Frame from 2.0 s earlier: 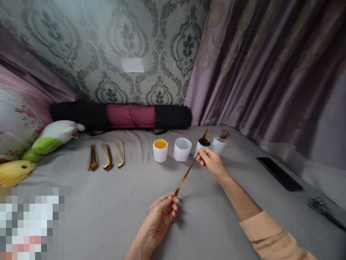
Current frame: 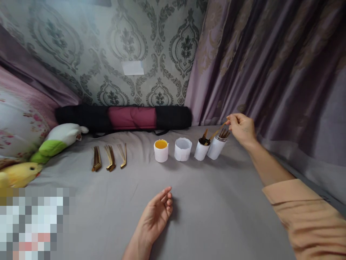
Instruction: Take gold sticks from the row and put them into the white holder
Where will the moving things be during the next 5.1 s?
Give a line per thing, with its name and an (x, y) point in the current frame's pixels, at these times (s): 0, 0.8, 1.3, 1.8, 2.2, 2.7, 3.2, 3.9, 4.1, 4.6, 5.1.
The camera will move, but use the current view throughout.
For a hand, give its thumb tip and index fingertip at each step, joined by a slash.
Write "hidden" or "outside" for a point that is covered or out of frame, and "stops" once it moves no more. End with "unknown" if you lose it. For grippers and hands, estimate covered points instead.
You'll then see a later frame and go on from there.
gold stick: (215, 134) (210, 137) (207, 137) stops
right hand: (231, 116)/(227, 118) (216, 125)/(213, 128) (212, 129)/(209, 131) (211, 129)/(209, 132) (212, 131)/(209, 134) (211, 134)/(208, 136) (211, 135)/(207, 138) (217, 132)/(213, 131) (215, 135)/(211, 134) (180, 160)/(177, 166) (176, 167)/(174, 173)

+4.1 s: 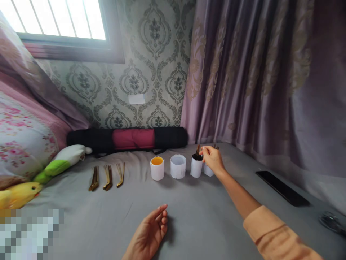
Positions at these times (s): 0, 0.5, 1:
right hand: (203, 149)/(201, 149) (173, 174)/(171, 181) (169, 183)/(169, 190)

